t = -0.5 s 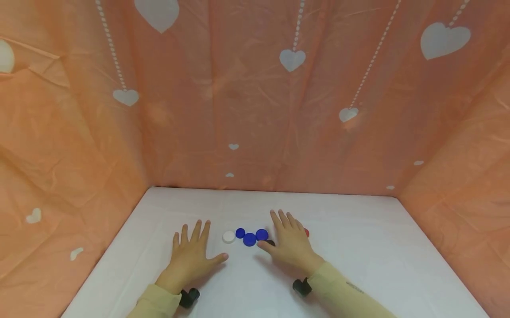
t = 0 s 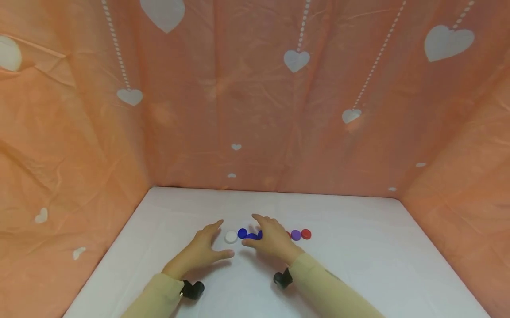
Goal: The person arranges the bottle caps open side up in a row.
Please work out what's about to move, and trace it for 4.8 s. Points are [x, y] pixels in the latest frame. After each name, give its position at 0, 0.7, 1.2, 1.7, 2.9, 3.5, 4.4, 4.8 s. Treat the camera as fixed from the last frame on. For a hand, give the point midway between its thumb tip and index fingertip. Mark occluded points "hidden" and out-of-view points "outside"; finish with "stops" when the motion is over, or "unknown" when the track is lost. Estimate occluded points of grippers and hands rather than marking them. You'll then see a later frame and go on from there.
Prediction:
plain white bottle cap: [231, 237] [231, 236] [230, 236] [230, 236] [233, 248] [226, 264] stops
left hand: [224, 236] [228, 240] [228, 239] [228, 237] [227, 248] [219, 260] [219, 267] [219, 267]
right hand: [244, 228] [232, 236] [229, 237] [230, 237] [233, 250] [227, 266] stops

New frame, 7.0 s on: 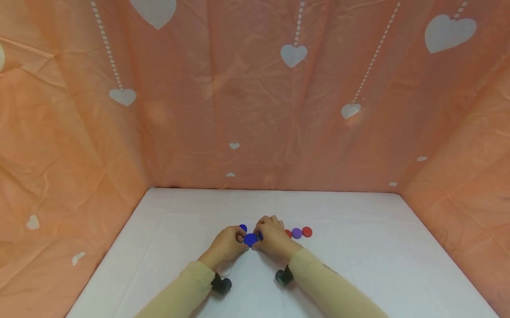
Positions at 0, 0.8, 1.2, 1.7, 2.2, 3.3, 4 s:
large blue bottle cap: [250, 239] [244, 241] [243, 240] [242, 232] [241, 241] [239, 250] [238, 266]
left hand: [244, 244] [237, 245] [238, 241] [237, 233] [233, 237] [235, 252] [232, 271]
right hand: [250, 242] [244, 245] [243, 244] [243, 230] [243, 238] [238, 250] [237, 266]

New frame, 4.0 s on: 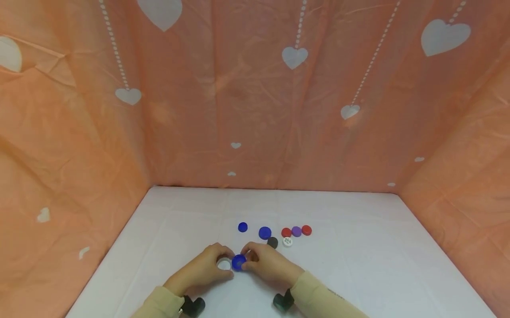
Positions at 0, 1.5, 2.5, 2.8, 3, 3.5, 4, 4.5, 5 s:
large blue bottle cap: [265, 233] [265, 233] [264, 232] [263, 235] [263, 236] [261, 228] [253, 227] [252, 232] [252, 236]
left hand: [232, 267] [257, 233] [257, 231] [258, 238] [258, 239] [257, 229] [248, 227] [247, 233] [246, 235]
right hand: [237, 262] [266, 226] [262, 232] [263, 232] [263, 233] [263, 231] [252, 229] [251, 234] [253, 237]

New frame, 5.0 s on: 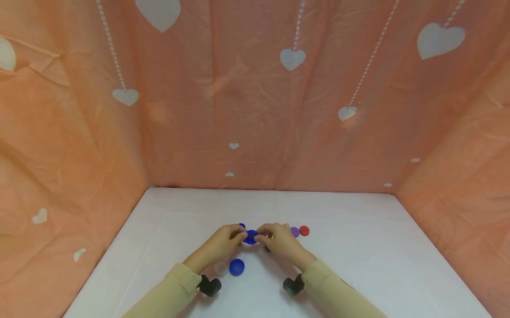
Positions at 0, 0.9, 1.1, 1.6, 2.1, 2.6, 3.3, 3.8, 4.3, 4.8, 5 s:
large blue bottle cap: [250, 237] [252, 254] [253, 257] [251, 267] stops
left hand: [244, 236] [247, 253] [249, 260] [242, 273] [238, 273] [243, 265] [263, 247] [263, 249] [264, 249] [262, 246] [261, 245]
right hand: [251, 238] [250, 256] [250, 260] [249, 270] [246, 272] [254, 259] [270, 244] [268, 249] [267, 248] [265, 245] [263, 244]

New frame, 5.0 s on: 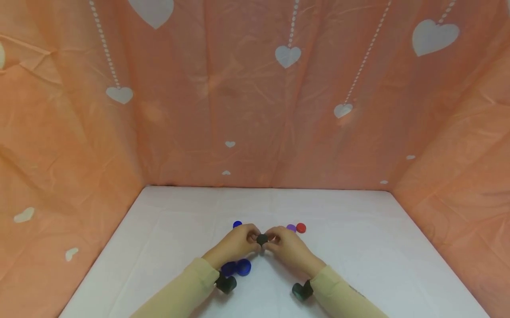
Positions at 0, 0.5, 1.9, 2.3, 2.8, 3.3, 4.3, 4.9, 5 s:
dark gray bottle cap: [262, 239] [259, 237] [256, 239] [254, 243] [259, 261] [256, 265] stops
left hand: [258, 243] [253, 240] [251, 238] [249, 241] [254, 266] [252, 271] [230, 227] stops
right hand: [260, 242] [257, 240] [256, 241] [253, 246] [257, 264] [256, 268] [238, 226] stops

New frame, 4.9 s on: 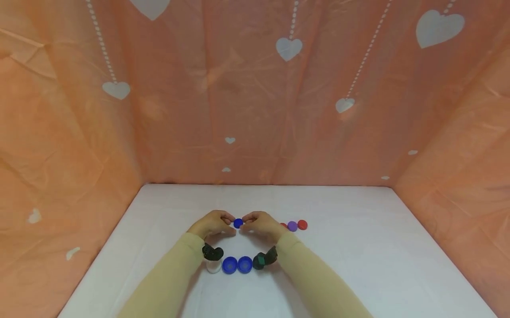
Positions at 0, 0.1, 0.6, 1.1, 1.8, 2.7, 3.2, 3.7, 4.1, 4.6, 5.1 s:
small blue bottle cap: [238, 223] [238, 224] [239, 225] [239, 226] [243, 220] [247, 223] [255, 228] [270, 246] [273, 256] [272, 260] [271, 260]
left hand: [231, 227] [232, 228] [234, 228] [234, 230] [240, 224] [241, 221] [250, 223] [266, 250] [268, 260] stops
right hand: [238, 226] [238, 227] [238, 228] [239, 228] [242, 223] [249, 221] [255, 228] [269, 246] [270, 259] stops

